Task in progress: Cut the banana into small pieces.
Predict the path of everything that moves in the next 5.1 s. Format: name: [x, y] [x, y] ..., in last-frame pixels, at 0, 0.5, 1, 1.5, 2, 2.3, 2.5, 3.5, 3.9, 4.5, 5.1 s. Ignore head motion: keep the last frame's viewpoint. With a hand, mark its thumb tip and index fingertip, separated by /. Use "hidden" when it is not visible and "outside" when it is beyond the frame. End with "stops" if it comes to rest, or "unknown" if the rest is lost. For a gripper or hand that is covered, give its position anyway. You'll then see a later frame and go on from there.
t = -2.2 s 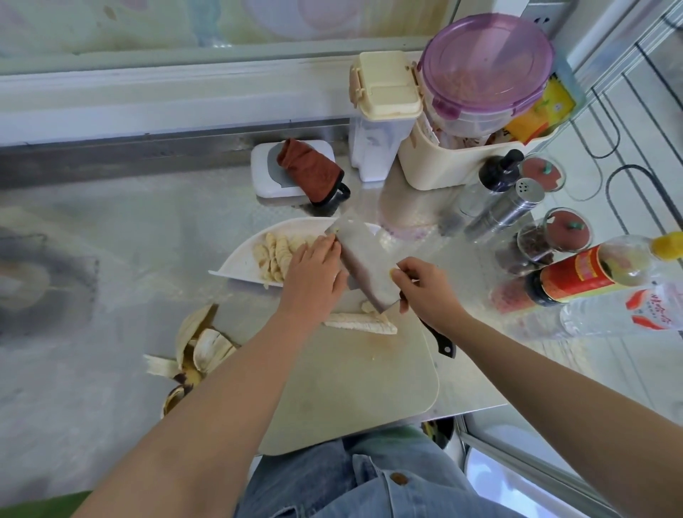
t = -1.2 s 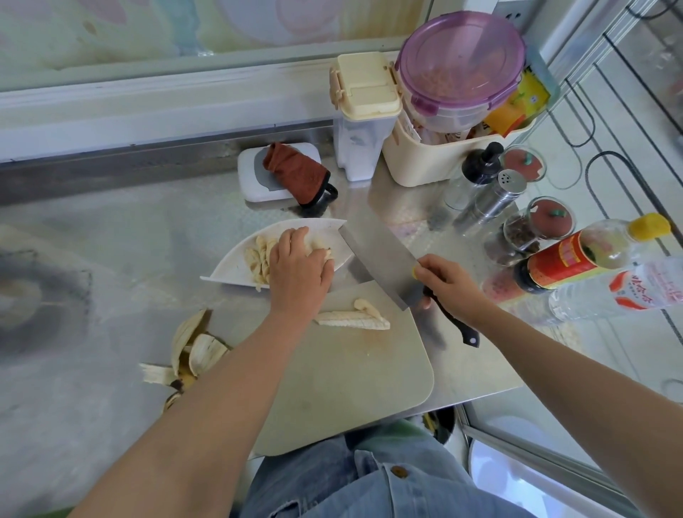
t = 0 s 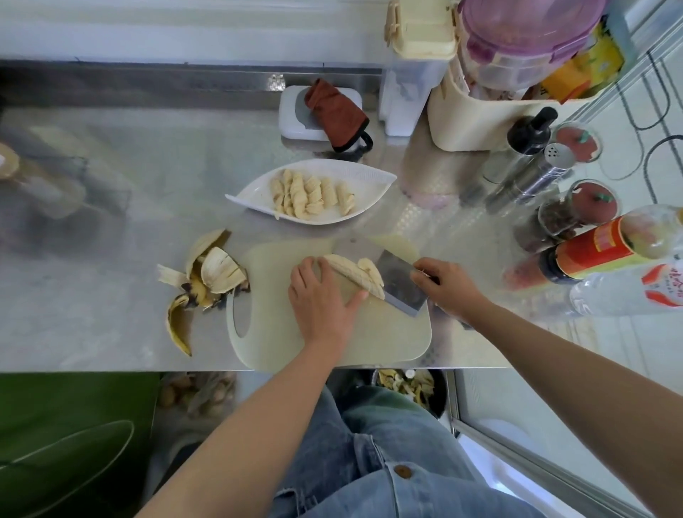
cleaver with black handle: [402, 282] [404, 277] [422, 267] [400, 208] [387, 201] [390, 197] [399, 197] [416, 201] [418, 202] [418, 265] [385, 282]
row of banana slices: [357, 274] [364, 266] [387, 247] [370, 186] [362, 194] [365, 195] [364, 191] [368, 203] [371, 196] [353, 186] [353, 186]
left hand: [363, 286]/[320, 258] [363, 281]/[332, 250] [346, 268]/[336, 251] [348, 214]/[352, 191] [354, 211]/[366, 188] [359, 205]/[363, 195] [361, 199]/[364, 193] [366, 205]/[366, 195] [368, 191]/[358, 184] [338, 239]/[334, 236] [330, 294]/[325, 267]
right hand: [415, 274]/[418, 285] [417, 276]/[422, 291] [439, 266]/[439, 279] [421, 209]/[415, 220] [404, 194]/[402, 203] [409, 192]/[405, 200] [417, 191]/[414, 200] [446, 204]/[441, 215] [447, 207]/[441, 216] [445, 262]/[447, 273] [411, 281]/[416, 294]

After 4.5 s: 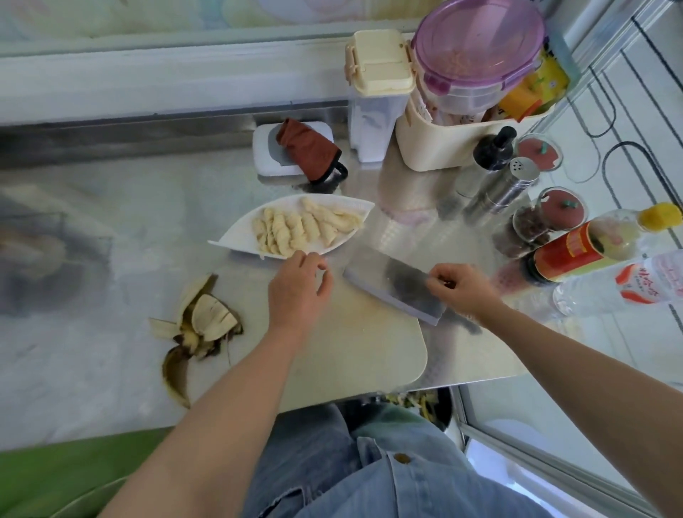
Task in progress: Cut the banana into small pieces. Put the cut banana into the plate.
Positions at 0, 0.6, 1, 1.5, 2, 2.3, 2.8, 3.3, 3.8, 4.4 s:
cleaver with black handle: [406, 286] [376, 308] [378, 272] [366, 255] [369, 259] [397, 250] [432, 270] [432, 277] stops
left hand: [325, 274]/[320, 271] [323, 328]/[315, 301] [313, 298]/[309, 274] [313, 257]/[306, 237] [310, 255]/[300, 243] [315, 261]/[305, 261] [323, 284]/[317, 271] [308, 334]/[303, 310] [294, 364]/[280, 328] [244, 251]/[237, 244]
right hand: [430, 283]/[434, 294] [400, 305]/[407, 317] [404, 277]/[406, 291] [387, 252]/[386, 263] [393, 257]/[391, 267] [422, 259]/[420, 272] [447, 278]/[442, 278] [449, 309]/[456, 291] [339, 355]/[323, 316] [323, 271]/[316, 270]

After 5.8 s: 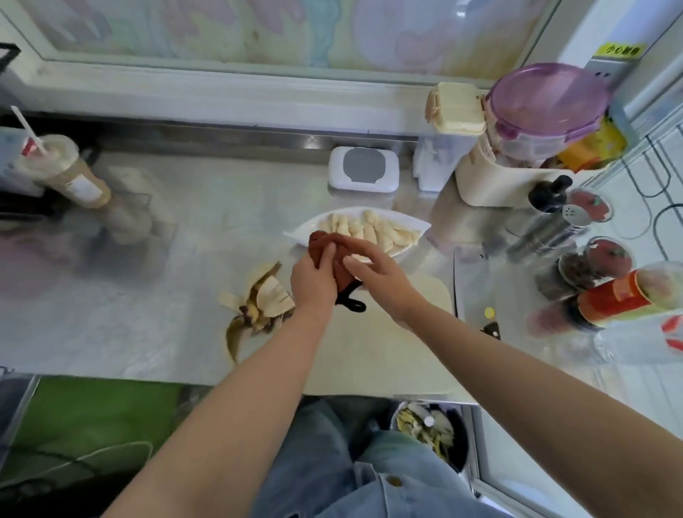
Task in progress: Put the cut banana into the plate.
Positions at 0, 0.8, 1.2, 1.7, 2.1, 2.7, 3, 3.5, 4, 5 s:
red-brown cloth with black trim: [336, 265] [208, 323] [205, 330] [208, 343] [195, 334] stops
banana peel: [257, 308] [257, 308] [253, 312] [286, 277] [302, 293] [331, 295] [360, 307] [412, 338] [474, 462] [424, 434]
left hand: [333, 239]/[339, 250] [192, 315]/[181, 319] [188, 310]/[185, 303] [202, 302]/[209, 295] [281, 294]/[283, 309] [277, 274]/[327, 296] [309, 280]/[364, 305] [380, 328]/[397, 344] [412, 409]/[405, 378] [349, 378]/[359, 365]
right hand: [346, 260]/[340, 239] [263, 321]/[272, 274] [239, 334]/[246, 293] [282, 292]/[275, 284] [294, 312]/[286, 300] [302, 298]/[322, 283] [335, 308]/[359, 291] [406, 365]/[411, 336] [483, 514]/[471, 480] [400, 394]/[390, 391]

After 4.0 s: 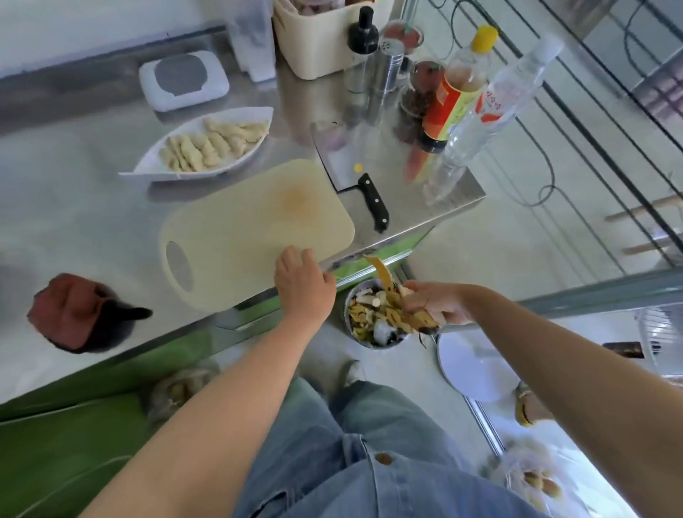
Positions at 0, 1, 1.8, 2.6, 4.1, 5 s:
cream plastic cutting board: [257, 235] [257, 235] [257, 235] [264, 235] [236, 262] [236, 300]
red-brown cloth with black trim: [75, 313] [75, 313] [91, 277] [307, 209] [306, 254] [313, 292]
banana peel: [408, 303] [375, 313] stops
left hand: [321, 272]/[307, 253] [253, 273]/[259, 260] [104, 282]/[70, 274] [185, 278]/[165, 277] [242, 300]/[226, 284] [200, 320]/[136, 319]
right hand: [402, 315]/[389, 300] [297, 259]/[289, 262] [225, 238]/[222, 221] [309, 213]/[311, 173] [306, 255]/[303, 232] [321, 291]/[307, 266]

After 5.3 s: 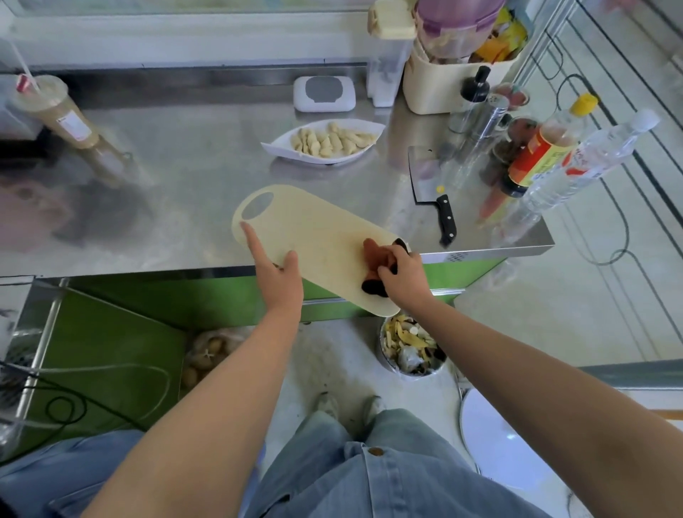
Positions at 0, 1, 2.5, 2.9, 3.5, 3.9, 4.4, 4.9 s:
cream plastic cutting board: [319, 248] [334, 255] [347, 253] [285, 243] [175, 215] [166, 209] stops
red-brown cloth with black trim: [380, 265] [390, 260] [371, 263] [401, 249] [321, 208] [310, 204] [330, 220] [334, 235]
left hand: [296, 255]/[249, 226] [304, 266]/[284, 234] [316, 268]/[273, 246] [265, 277]/[215, 288] [176, 230]/[132, 235] [197, 218]/[175, 219] [314, 221]/[316, 227] [324, 225]/[335, 220]
right hand: [384, 268]/[383, 247] [397, 266]/[384, 246] [368, 270]/[369, 247] [400, 243]/[406, 243] [336, 217]/[321, 206] [325, 207]/[308, 193] [351, 210]/[351, 174] [338, 215]/[342, 201]

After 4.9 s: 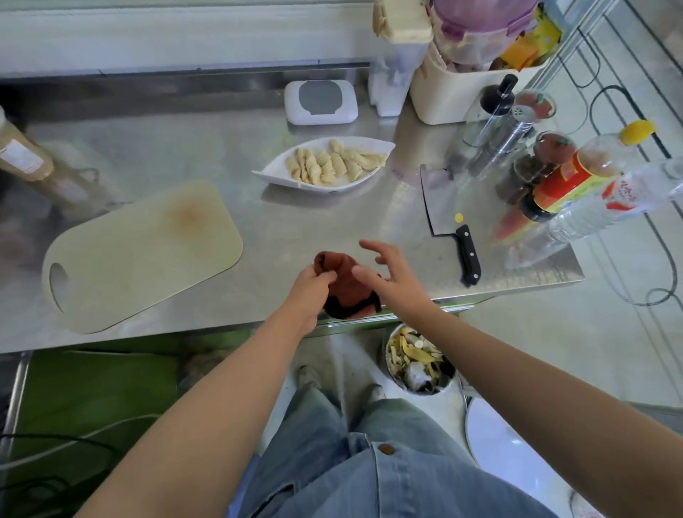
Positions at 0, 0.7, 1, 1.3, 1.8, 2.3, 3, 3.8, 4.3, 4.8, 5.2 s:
cream plastic cutting board: [143, 255] [143, 255] [143, 255] [143, 255] [143, 255] [143, 255] [143, 255] [150, 253] [181, 262] [277, 268] [335, 259]
red-brown cloth with black trim: [346, 285] [348, 296] [423, 283] [411, 286] [392, 283] [403, 262] [360, 252] [301, 264] [301, 290] [382, 308] [428, 305]
left hand: [334, 274]/[346, 268] [310, 281]/[313, 254] [330, 272]/[332, 269] [409, 260]/[410, 262] [374, 254]/[388, 256] [366, 253]/[352, 248] [290, 247]/[282, 225] [229, 276]/[218, 250] [209, 287]/[196, 262] [301, 302]/[290, 274] [351, 299]/[347, 272]
right hand: [353, 271]/[356, 250] [370, 304]/[340, 293] [443, 286]/[419, 266] [428, 282]/[405, 262] [431, 258]/[429, 242] [403, 243]/[427, 214] [371, 255]/[346, 227] [268, 241]/[278, 253] [266, 273]/[251, 256] [350, 290]/[364, 291] [406, 274]/[413, 279]

